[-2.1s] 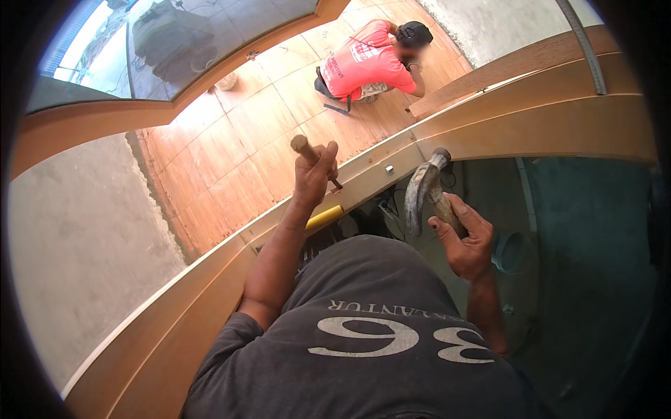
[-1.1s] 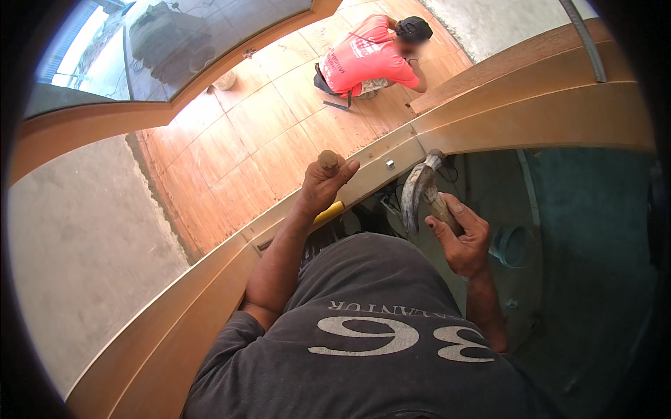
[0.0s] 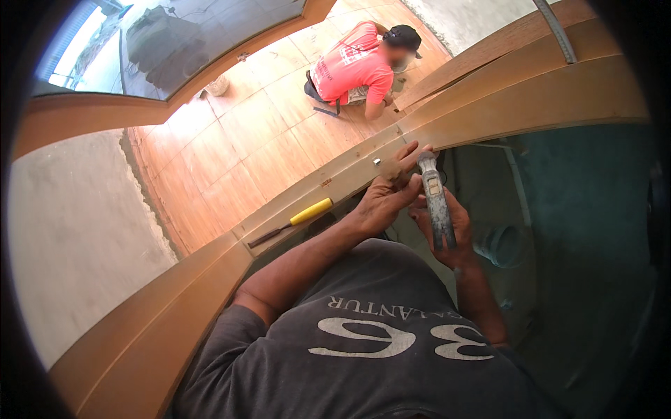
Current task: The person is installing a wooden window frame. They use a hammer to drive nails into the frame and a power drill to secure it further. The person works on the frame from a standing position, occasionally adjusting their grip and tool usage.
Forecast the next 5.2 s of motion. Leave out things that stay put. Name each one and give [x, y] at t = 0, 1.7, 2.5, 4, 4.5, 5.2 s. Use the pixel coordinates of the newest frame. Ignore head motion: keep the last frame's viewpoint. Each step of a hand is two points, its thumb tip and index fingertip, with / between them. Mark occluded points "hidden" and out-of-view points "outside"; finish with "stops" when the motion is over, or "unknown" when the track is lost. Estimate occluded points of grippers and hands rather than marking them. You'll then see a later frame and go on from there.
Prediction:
claw hammer with wooden handle: [435, 199] [440, 191] [433, 190] [408, 178] [412, 182] [412, 184]
chisel with wooden handle: [394, 174] [423, 187] [415, 186] [391, 175] stops
small metal latch plate: [376, 162] hidden hidden [327, 177] stops
left hand: [420, 179]/[429, 154] [320, 184]/[321, 176] stops
right hand: [418, 213]/[422, 188] [445, 205]/[446, 196] [438, 203]/[440, 196] [415, 193]/[416, 185] [417, 196]/[417, 188] [417, 199]/[418, 191]

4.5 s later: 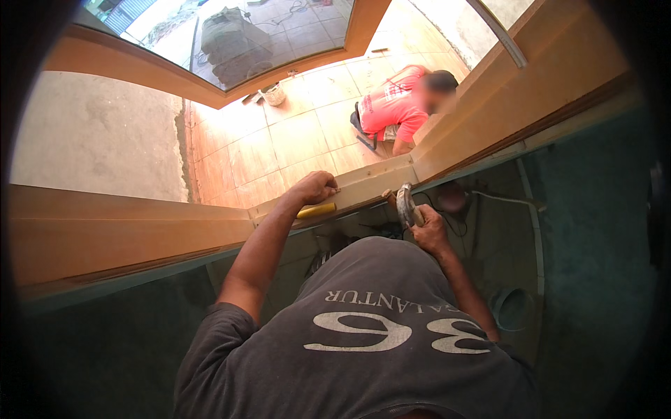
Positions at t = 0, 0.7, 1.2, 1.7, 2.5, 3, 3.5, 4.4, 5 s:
claw hammer with wooden handle: [409, 207] [409, 210] [429, 217] [433, 219] [436, 201] [426, 214] [422, 213] [419, 216] [417, 215]
chisel with wooden handle: [392, 199] [392, 201] [413, 208] [416, 210] [328, 159] [330, 165] [317, 160] [321, 164] [325, 167]
small metal latch plate: [338, 190] [336, 190] [356, 188] [379, 186] stops
left hand: [333, 193]/[334, 189] [331, 195]/[334, 188] [365, 169]/[364, 164] [378, 184]/[377, 165] [346, 154]/[336, 161] [350, 164]/[341, 171] [333, 141]/[327, 142] [336, 154]/[329, 167] [344, 158]/[333, 176]
right hand: [411, 222]/[413, 214] [410, 225]/[413, 217] [429, 234]/[431, 225] [431, 235]/[435, 227] [415, 211]/[419, 201] [407, 225]/[413, 217] [404, 224]/[410, 216] [400, 227]/[404, 220] [400, 227]/[404, 214]

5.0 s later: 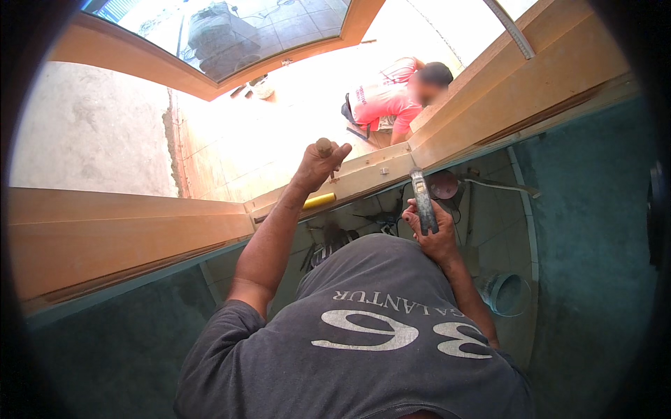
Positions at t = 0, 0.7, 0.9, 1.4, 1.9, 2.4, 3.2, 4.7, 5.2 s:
claw hammer with wooden handle: [424, 203] [423, 204] [419, 203] [389, 199] [396, 200] [386, 189] [345, 157] [416, 190] [411, 192]
chisel with wooden handle: [327, 156] [328, 158] [330, 161] [327, 166] [333, 159] [332, 158] hidden [298, 129] [316, 147]
left hand: [348, 146]/[336, 165] [351, 153]/[339, 169] [353, 157]/[342, 173] [353, 161]/[335, 177] [358, 153]/[337, 169] [358, 156]/[338, 170] [355, 162]/[347, 166] [282, 106]/[290, 121] [327, 128]/[323, 140]
right hand: [407, 216]/[410, 202] [407, 217]/[409, 204] [406, 217]/[409, 210] [393, 214]/[391, 196] [392, 217]/[395, 200] [395, 207]/[395, 185] [363, 176]/[362, 145] [422, 212]/[429, 187] [418, 215]/[423, 191]

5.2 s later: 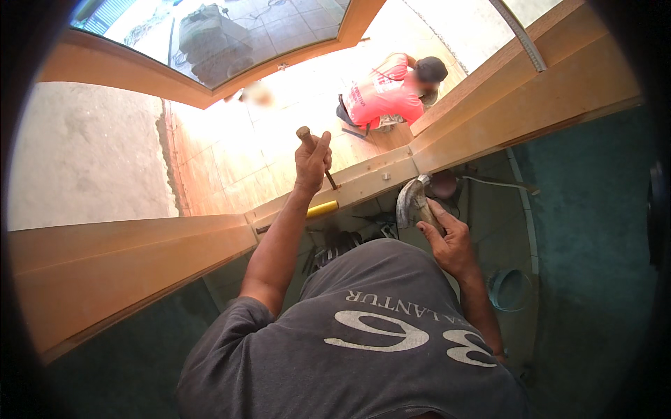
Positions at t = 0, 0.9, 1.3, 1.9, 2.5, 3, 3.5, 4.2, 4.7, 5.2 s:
claw hammer with wooden handle: [416, 201] [423, 211] [444, 220] [444, 221] [437, 219] [437, 221] [437, 221] [416, 214] [374, 196] [356, 195]
chisel with wooden handle: [317, 156] [344, 139] [366, 174] [319, 166] [320, 179] [324, 178] [324, 180] [321, 177] stops
small metal latch plate: [386, 176] [386, 176] hidden hidden hidden hidden hidden [338, 191] [336, 190] hidden
left hand: [327, 136]/[324, 149] [362, 141]/[356, 145] [384, 179]/[381, 175] [330, 176]/[326, 173] [335, 188]/[328, 184] [337, 188]/[330, 184] [336, 190]/[331, 185] [329, 192]/[336, 186] stops
right hand: [423, 224]/[428, 200] [426, 232]/[433, 214] [440, 237]/[448, 227] [444, 238]/[451, 229] [438, 238]/[445, 228] [438, 240]/[444, 229] [438, 239]/[445, 229] [420, 231]/[422, 221] [371, 207]/[373, 203] [354, 208]/[359, 203]

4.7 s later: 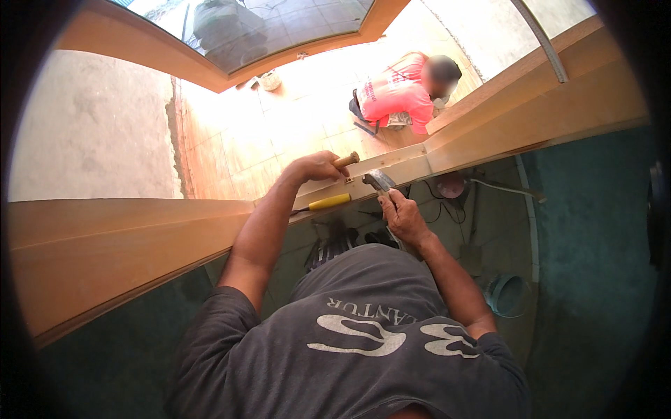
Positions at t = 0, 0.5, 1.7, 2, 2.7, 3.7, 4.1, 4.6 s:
claw hammer with wooden handle: [385, 189] [367, 186] [384, 186] [406, 200] [399, 209] [393, 208] [396, 207] [398, 209]
chisel with wooden handle: [331, 166] [334, 164] [332, 163] [333, 163] [312, 174] [334, 181] stops
left hand: [340, 179]/[347, 176] [340, 179]/[345, 175] [340, 174]/[342, 171] [342, 173]/[344, 171] [326, 174]/[319, 174] [350, 189]/[346, 184] [349, 189]/[343, 183] [348, 187]/[341, 183]
right hand: [382, 199]/[384, 196] [364, 199]/[370, 194] [381, 199]/[385, 194] [401, 213]/[407, 215] [394, 222]/[397, 218] [387, 220]/[392, 211] [390, 218]/[396, 211] [393, 221]/[398, 212]

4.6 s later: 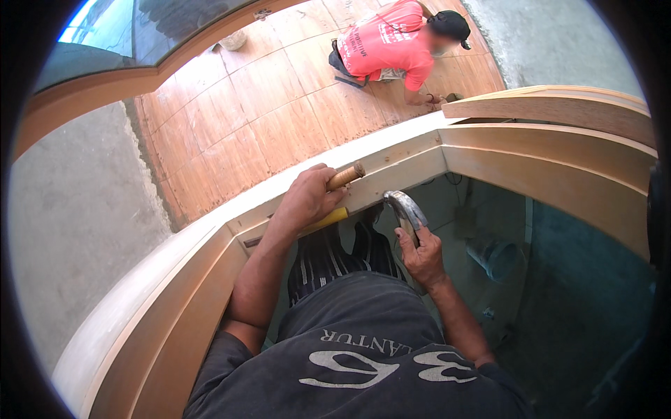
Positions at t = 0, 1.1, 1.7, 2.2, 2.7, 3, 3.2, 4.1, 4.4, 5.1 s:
claw hammer with wooden handle: [406, 217] [441, 239] [442, 241] [440, 241] [440, 238] [436, 239] [433, 239] [463, 311] [418, 266] [470, 245]
chisel with wooden handle: [323, 188] [390, 157] [355, 151] [391, 202] [381, 220] [379, 220] [374, 222] [367, 213] [365, 210] [311, 144]
left hand: [342, 191]/[332, 185] [408, 166]/[401, 158] [385, 168]/[381, 167] [417, 217]/[399, 213] [418, 229]/[390, 227] [415, 232]/[387, 228] [411, 230]/[383, 228] [398, 213]/[376, 218] [395, 209]/[372, 215] [320, 130]/[319, 129]
right hand: [400, 233]/[405, 218] [432, 254]/[435, 244] [433, 254]/[434, 248] [430, 256]/[432, 247] [428, 255]/[431, 241] [425, 256]/[428, 250] [421, 255]/[423, 256] [424, 284]/[438, 288] [403, 272]/[416, 263] [458, 255]/[463, 257]

